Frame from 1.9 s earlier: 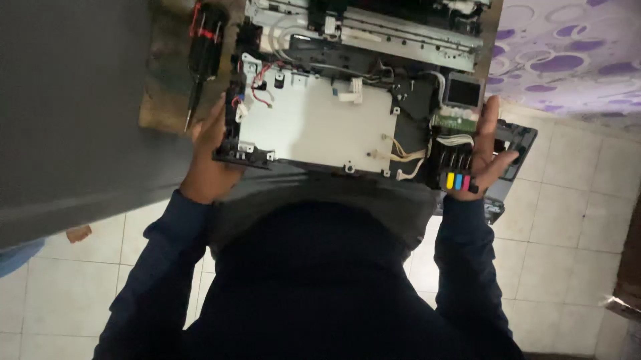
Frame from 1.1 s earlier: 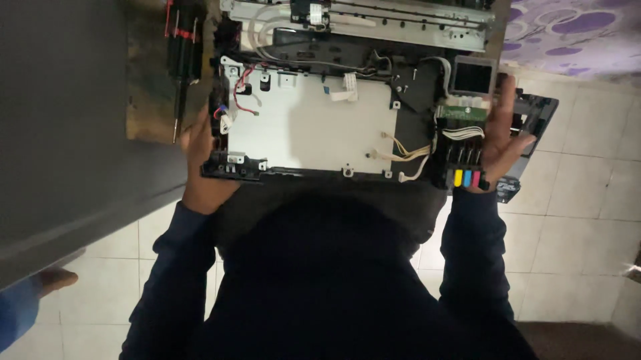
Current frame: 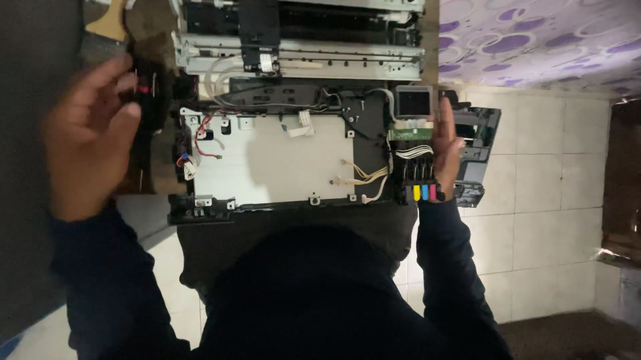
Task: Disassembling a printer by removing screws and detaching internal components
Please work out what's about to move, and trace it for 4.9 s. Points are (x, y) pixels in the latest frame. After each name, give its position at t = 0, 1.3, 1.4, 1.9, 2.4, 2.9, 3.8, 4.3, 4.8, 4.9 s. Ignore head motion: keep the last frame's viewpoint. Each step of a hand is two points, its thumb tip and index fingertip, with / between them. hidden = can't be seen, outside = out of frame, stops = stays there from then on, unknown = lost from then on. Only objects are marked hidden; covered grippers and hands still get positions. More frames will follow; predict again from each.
thin grey encoder strip: hidden hidden hidden (314, 54) (310, 51) (309, 53) (332, 78) (318, 71) (301, 15) (298, 33)
left hand: (137, 109)/(123, 64) (188, 82)/(178, 38) (191, 84)/(178, 37) (200, 90)/(177, 35) (197, 94)/(176, 35) (199, 96)/(173, 33) (187, 91)/(143, 31) (156, 47)/(153, 25) (172, 51)/(149, 14) (171, 52)/(151, 19)
right hand: (465, 139)/(447, 101) (455, 100)/(454, 81) (454, 80)/(459, 67) (433, 45)/(433, 46) (432, 44)/(431, 52) (432, 44)/(431, 51) (508, 123)/(508, 118) (470, 120)/(469, 119) (375, 105)/(374, 69) (332, 80)/(315, 46)

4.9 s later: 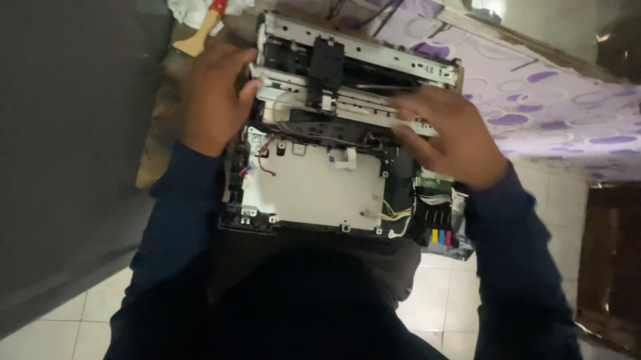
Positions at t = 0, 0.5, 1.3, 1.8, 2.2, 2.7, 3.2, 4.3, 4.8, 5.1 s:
thin grey encoder strip: (366, 86) (284, 75) (266, 71) (258, 67) (257, 61) (259, 60) (257, 56) (250, 58) hidden hidden
left hand: (256, 80)/(251, 53) (253, 77)/(249, 51) (249, 85)/(248, 69) (253, 85)/(255, 72) (253, 83)/(257, 85) (254, 85)/(255, 90) (254, 87)/(256, 82) (251, 90)/(248, 66) (240, 118)/(239, 116) (294, 158)/(297, 151)
right hand: (395, 129)/(389, 101) (309, 69)/(319, 73) (280, 61)/(282, 68) (275, 62)/(287, 63) (274, 52)/(292, 55) (274, 56)/(290, 58) (270, 54)/(286, 58) (246, 39)/(257, 53) (159, 216)/(163, 205) (463, 194)/(475, 202)

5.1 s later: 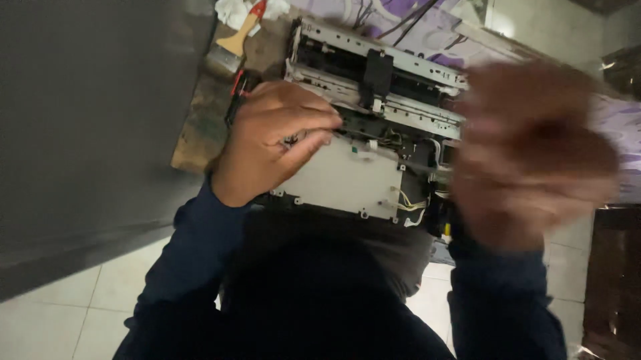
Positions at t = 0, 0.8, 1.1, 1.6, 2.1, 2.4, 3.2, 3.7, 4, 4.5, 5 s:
thin grey encoder strip: hidden (363, 192) (372, 196) (365, 203) (362, 201) (361, 195) (353, 169) (364, 202) (364, 194) (367, 197) (350, 191)
left hand: (334, 133)/(338, 124) (324, 204)/(329, 183) (342, 234)/(354, 173) (322, 235)/(326, 182) (309, 235)/(310, 187) (312, 238)/(312, 189) (253, 167)/(257, 176) (284, 171)/(286, 155) (281, 169)/(265, 172) (276, 162)/(273, 160) (228, 166)/(247, 175)
right hand: (491, 148)/(504, 147) (508, 183)/(500, 189) (521, 203)/(519, 205) (510, 200)/(505, 201) (486, 184)/(485, 185) (489, 184)/(488, 183) (459, 183)/(463, 190) (477, 196)/(482, 202) (486, 197)/(489, 198) (479, 193)/(485, 197) (461, 191)/(463, 189)

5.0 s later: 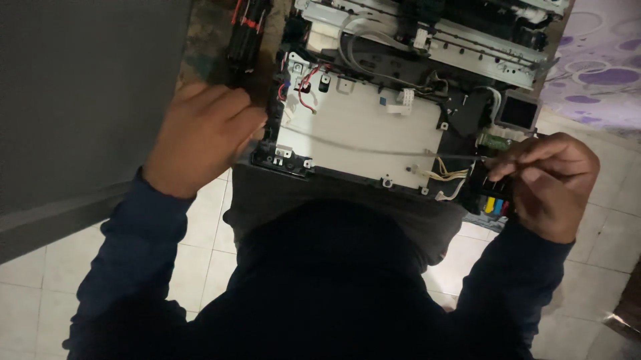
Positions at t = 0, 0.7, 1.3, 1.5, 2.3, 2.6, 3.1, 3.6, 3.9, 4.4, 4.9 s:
thin grey encoder strip: (376, 151) (366, 153) (374, 155) (374, 155) (373, 149) (382, 128) (383, 133) (381, 133) (379, 134) (383, 138) (378, 142)
left hand: (229, 118)/(249, 130) (225, 159)/(237, 120) (257, 159)/(259, 126) (265, 156)/(274, 128) (270, 152)/(274, 125) (272, 153)/(272, 126) (267, 154)/(267, 128) (244, 137)/(254, 120) (244, 98)/(241, 107) (254, 121)/(250, 123) (235, 130)/(260, 98)
right hand: (522, 165)/(524, 162) (604, 164)/(627, 149) (549, 208)/(581, 189) (493, 193)/(504, 179) (489, 182)/(486, 180) (500, 164)/(488, 163) (532, 173)/(529, 159) (478, 190)/(486, 152) (474, 191)/(484, 153) (472, 192)/(488, 152) (557, 215)/(585, 174)

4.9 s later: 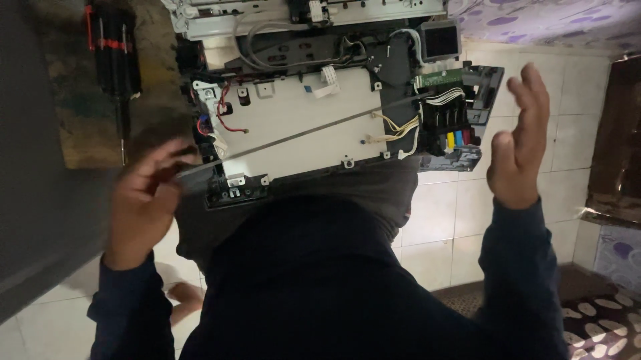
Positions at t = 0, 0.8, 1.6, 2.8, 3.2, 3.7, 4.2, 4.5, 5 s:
black and red multi-bit screwdriver: (116, 62) (116, 62) (116, 62) (80, 43) (163, 88) (189, 69) (285, 122) (285, 131) (279, 140)
left hand: (173, 184)/(182, 140) (193, 175)/(188, 170) (128, 180)/(173, 103) (99, 73)/(90, 98) (192, 122)/(176, 51) (168, 88)/(198, 46) (252, 166)/(284, 111) (279, 173)/(293, 118) (267, 170)/(297, 131)
right hand: (506, 130)/(514, 83) (426, 148)/(417, 98) (489, 166)/(492, 128) (460, 187)/(556, 174) (189, 230)/(166, 226) (220, 221)/(212, 218) (260, 141)/(333, 39) (271, 152)/(284, 62) (297, 143)/(314, 107)

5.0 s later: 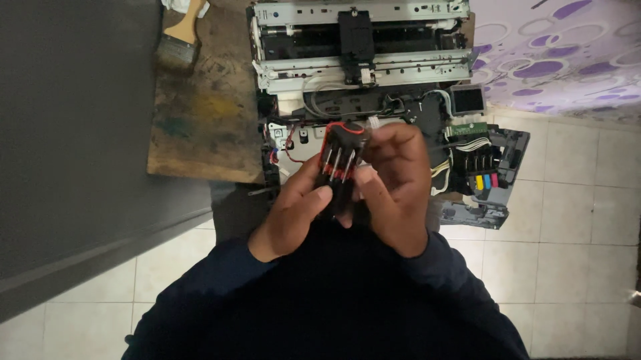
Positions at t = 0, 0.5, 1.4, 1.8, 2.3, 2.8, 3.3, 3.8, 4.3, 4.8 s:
opened printer chassis: (365, 104) (365, 104) (365, 104) (365, 104) (365, 104) (369, 102) (335, 78) (335, 95) stops
black and red multi-bit screwdriver: (340, 168) (346, 179) (297, 180) (374, 205) (514, 228) (441, 228) (457, 115) stops
left hand: (331, 190)/(354, 163) (350, 203)/(345, 159) (281, 205)/(319, 159) (364, 251)/(393, 170) (217, 170)/(234, 145) (264, 217)/(280, 190) (370, 250)/(370, 210) (311, 245)/(324, 212) (247, 205)/(217, 170) (234, 201)/(219, 174)
right hand: (364, 166)/(376, 143) (363, 173)/(364, 178) (327, 219)/(354, 183) (407, 274)/(403, 223) (530, 211)/(504, 212) (448, 211)/(453, 178) (456, 82)/(461, 47) (438, 83)/(427, 67) (444, 81)/(432, 67) (444, 80)/(435, 77)

